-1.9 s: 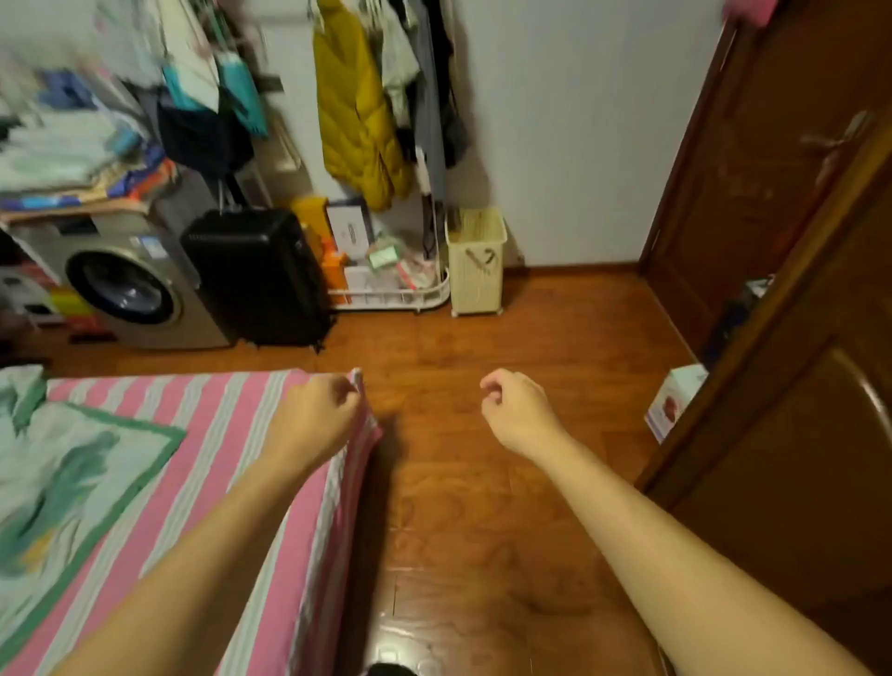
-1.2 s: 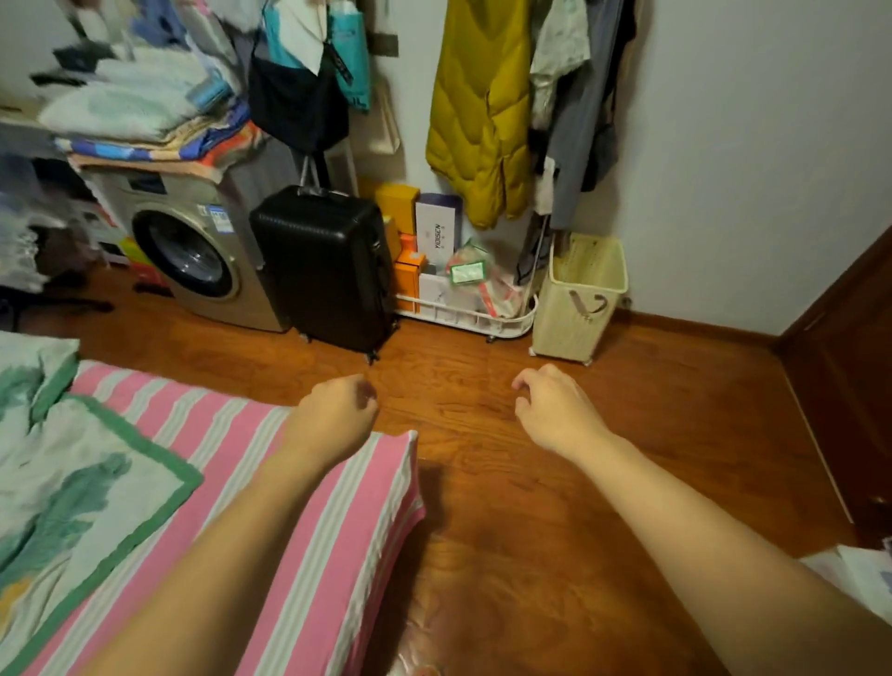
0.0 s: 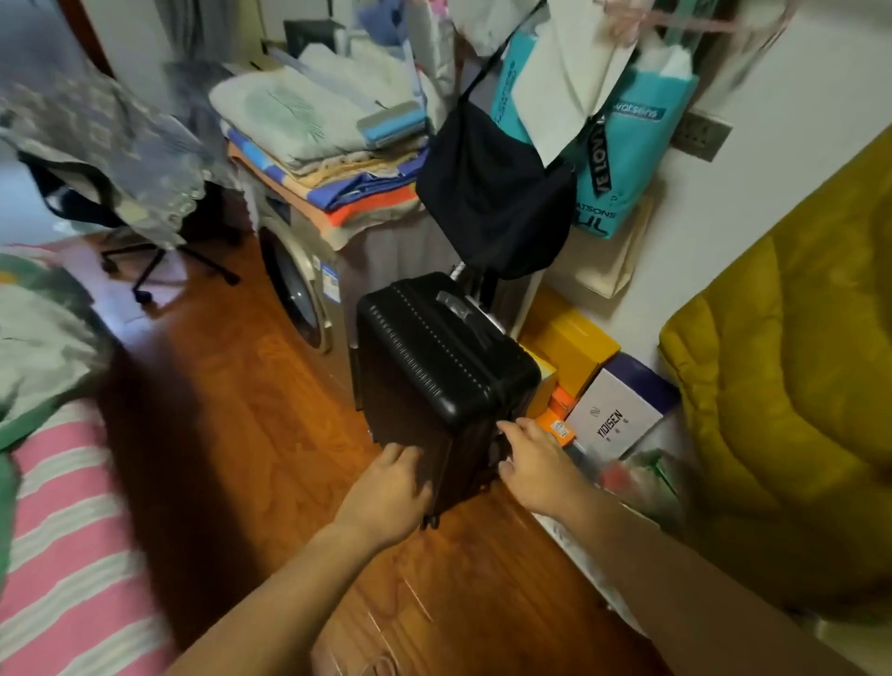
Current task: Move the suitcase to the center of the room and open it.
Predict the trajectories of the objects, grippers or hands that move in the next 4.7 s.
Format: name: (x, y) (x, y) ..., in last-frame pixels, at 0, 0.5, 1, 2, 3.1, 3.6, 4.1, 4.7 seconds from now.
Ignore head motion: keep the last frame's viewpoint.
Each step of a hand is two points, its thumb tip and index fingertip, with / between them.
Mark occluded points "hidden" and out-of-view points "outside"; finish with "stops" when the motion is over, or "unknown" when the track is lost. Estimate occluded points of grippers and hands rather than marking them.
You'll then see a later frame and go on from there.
black hard-shell suitcase: (443, 383) (446, 363) (458, 412) outside outside outside outside outside
left hand: (431, 473)/(422, 439) (469, 405)/(456, 369) (487, 498)/(472, 437) outside unknown
right hand: (501, 457)/(499, 416) (480, 374)/(492, 354) (498, 459)/(513, 425) outside unknown

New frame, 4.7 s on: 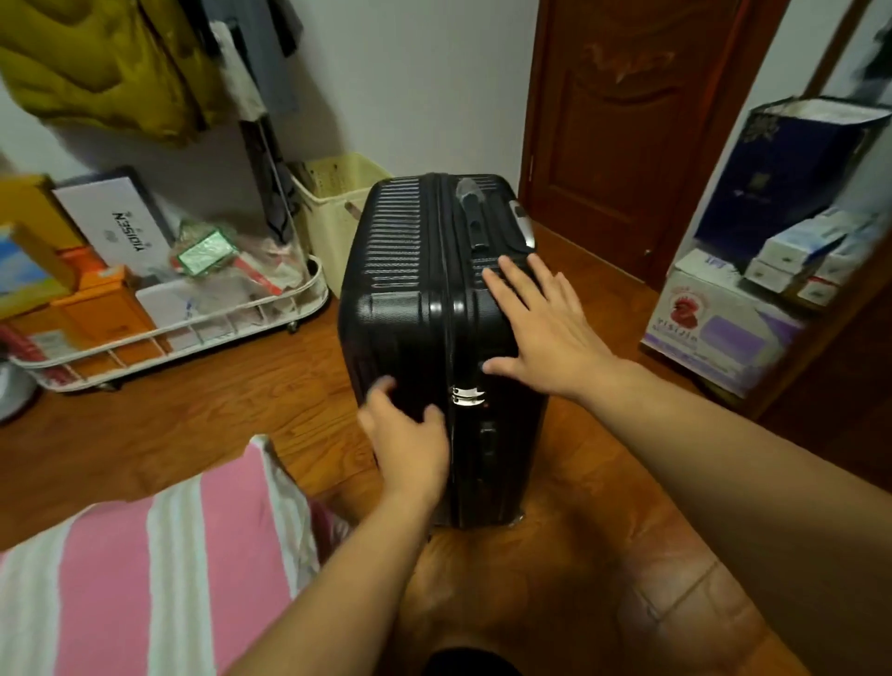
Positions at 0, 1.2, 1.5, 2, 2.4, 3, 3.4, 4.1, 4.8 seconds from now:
black hard-shell suitcase: (446, 334) (451, 327) (452, 333) (435, 324) (451, 262) (449, 226) (447, 200) (434, 227) (435, 168)
left hand: (432, 407)/(400, 376) (370, 370)/(394, 279) (354, 367)/(392, 282) (365, 364)/(395, 283) (402, 273)/(392, 282) (421, 245)/(414, 271) (505, 191)/(447, 205) (495, 213)/(430, 226) (468, 183)/(413, 175)
right hand: (480, 363)/(491, 264) (476, 403)/(484, 386) (442, 393)/(460, 398) (465, 302)/(466, 304) (441, 238)/(445, 241) (442, 183)/(451, 190) (442, 169)/(453, 166) (459, 199)/(455, 210) (436, 163)/(428, 176)

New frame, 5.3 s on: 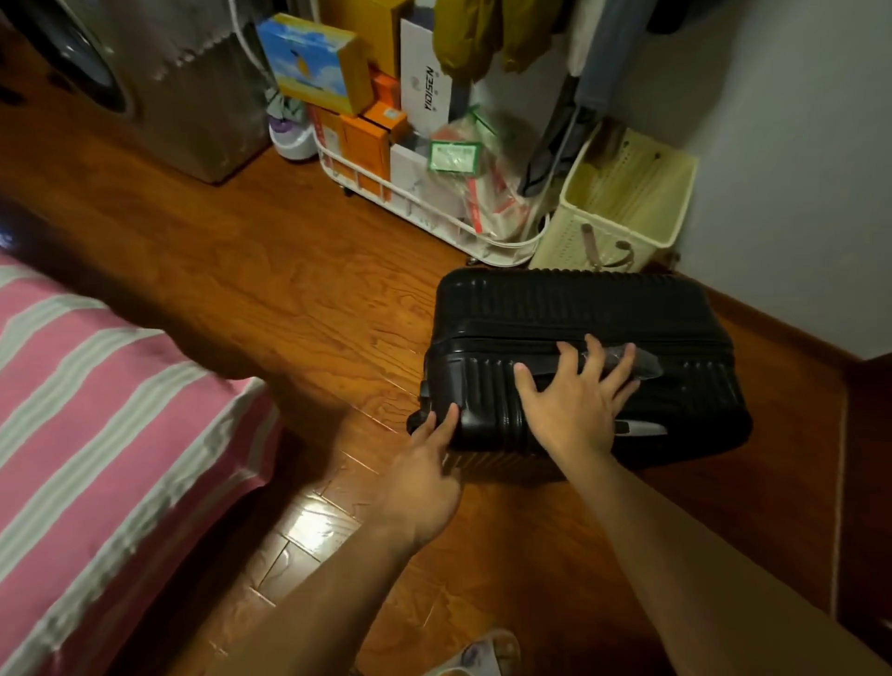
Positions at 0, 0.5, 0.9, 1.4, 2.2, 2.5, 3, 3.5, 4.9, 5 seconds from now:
black hard-shell suitcase: (583, 365) (646, 325) (632, 357) (619, 377) (608, 374) (607, 371) (606, 379) (615, 412) (475, 332) (468, 332)
left hand: (458, 464)/(453, 395) (538, 400)/(564, 400) (581, 363)/(578, 355) (594, 355)/(585, 352) (592, 352)/(582, 363) (570, 368)/(568, 377) (551, 365)/(548, 340) (588, 346)/(600, 324) (424, 252)/(439, 244) (423, 248)/(427, 242)
right hand: (520, 366)/(562, 351) (619, 325)/(662, 318) (662, 316)/(687, 298) (669, 332)/(697, 314) (671, 330)/(696, 314) (673, 328)/(697, 311) (677, 341)/(698, 326) (723, 440)/(771, 433) (517, 252)/(581, 252) (493, 257)/(561, 247)

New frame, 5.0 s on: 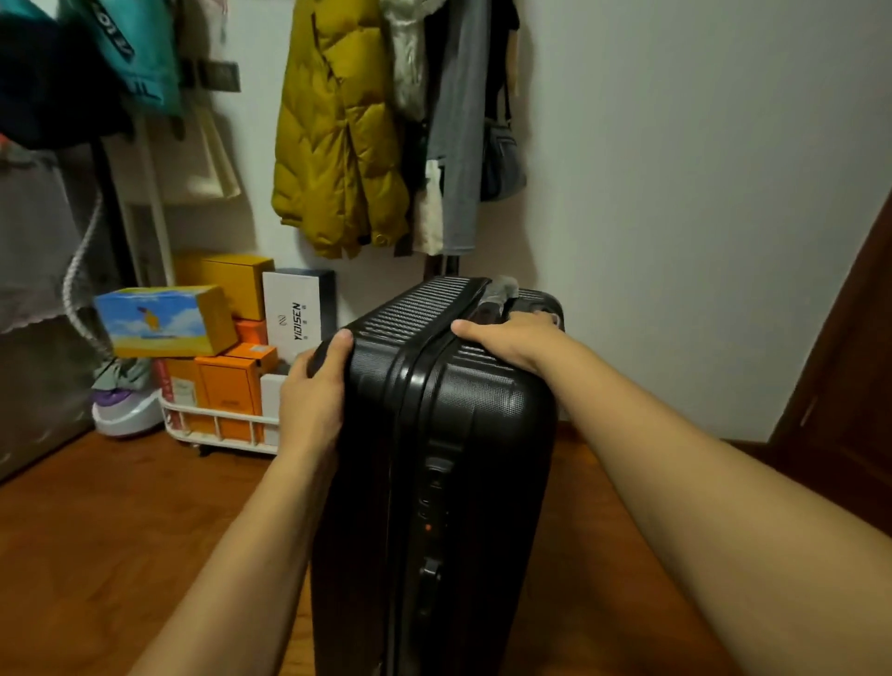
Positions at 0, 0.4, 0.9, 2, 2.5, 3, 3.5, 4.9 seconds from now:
black hard-shell suitcase: (432, 474) (537, 471) (633, 585) (578, 628) (561, 627) (569, 632) outside outside
left hand: (346, 328)/(345, 340) (483, 320)/(457, 323) (891, 652)/(792, 541) outside outside outside outside outside
right hand: (442, 316)/(503, 321) (593, 339)/(607, 336) (886, 646)/(874, 655) outside/(640, 647) outside/(526, 627) outside/(541, 644) outside outside/(488, 659)

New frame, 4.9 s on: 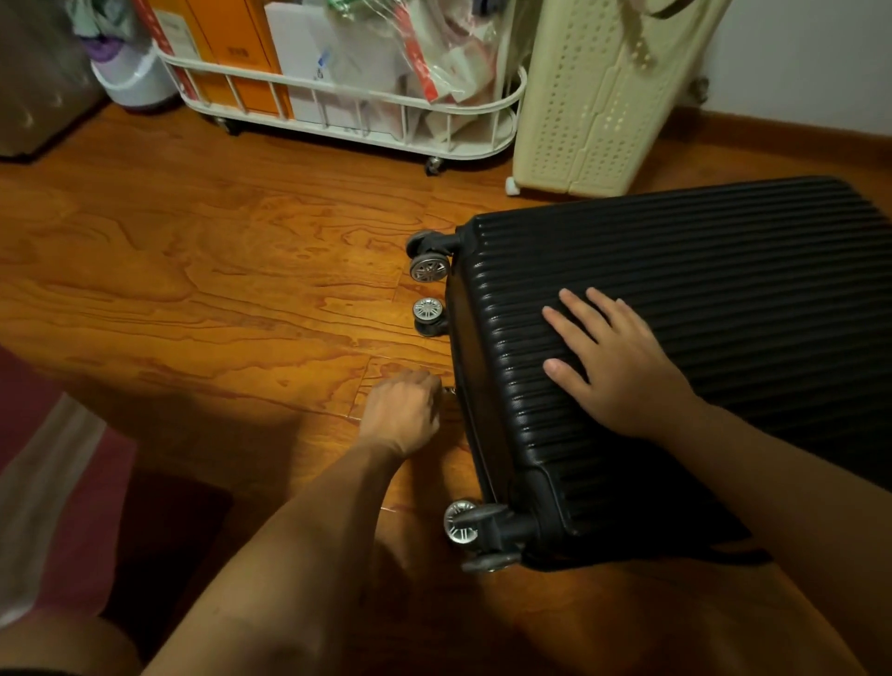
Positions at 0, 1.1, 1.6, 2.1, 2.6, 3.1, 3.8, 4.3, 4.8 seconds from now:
black hard-shell suitcase: (669, 369) (774, 383) (867, 387) outside outside outside outside outside outside
left hand: (435, 399)/(429, 396) (540, 416)/(561, 437) (591, 517)/(597, 495) (690, 498)/(666, 489) (589, 436)/(603, 453) (614, 426)/(621, 440) (632, 419)/(657, 414) (616, 395)/(628, 379) (806, 392)/(693, 393)
right hand: (551, 358)/(553, 310) (611, 366)/(613, 339) (692, 460)/(725, 355) (755, 503)/(775, 395) (691, 371)/(663, 338) (678, 476)/(657, 474) (773, 401)/(799, 353) (765, 402)/(789, 354) unknown

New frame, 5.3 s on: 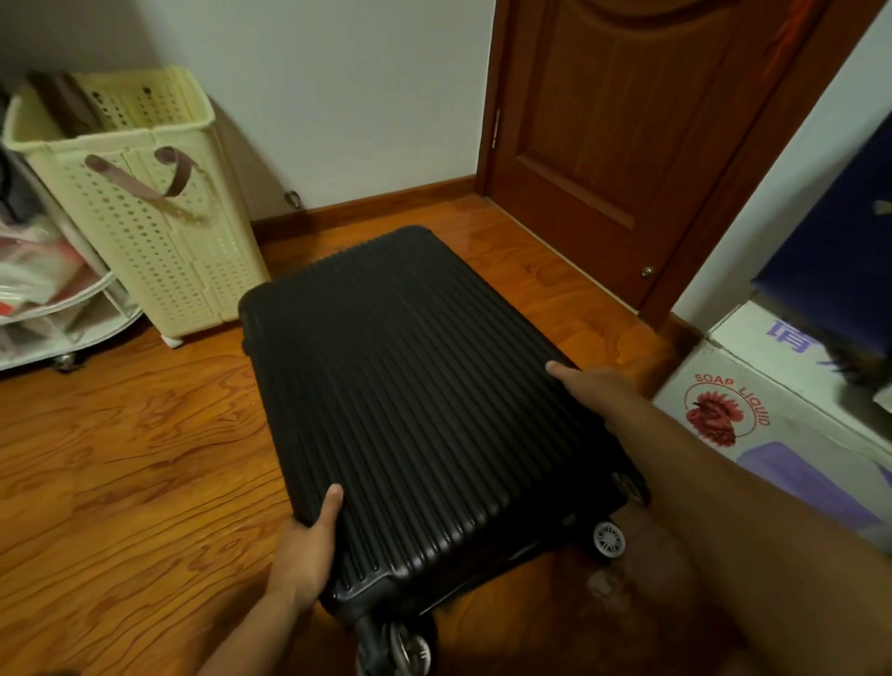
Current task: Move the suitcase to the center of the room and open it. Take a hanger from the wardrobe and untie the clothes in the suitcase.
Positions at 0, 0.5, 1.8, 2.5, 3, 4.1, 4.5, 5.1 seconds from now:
black hard-shell suitcase: (425, 418) (397, 439) (392, 429) (280, 432) (207, 486) (299, 458) (290, 483) (268, 558)
left hand: (340, 478)/(327, 503) (273, 517)/(257, 547) (419, 365)/(364, 361) outside outside outside outside outside
right hand: (545, 359)/(574, 386) (515, 377)/(531, 407) (485, 329)/(492, 364) (6, 328)/(58, 287) outside (519, 589)/(517, 567) outside/(519, 665) outside

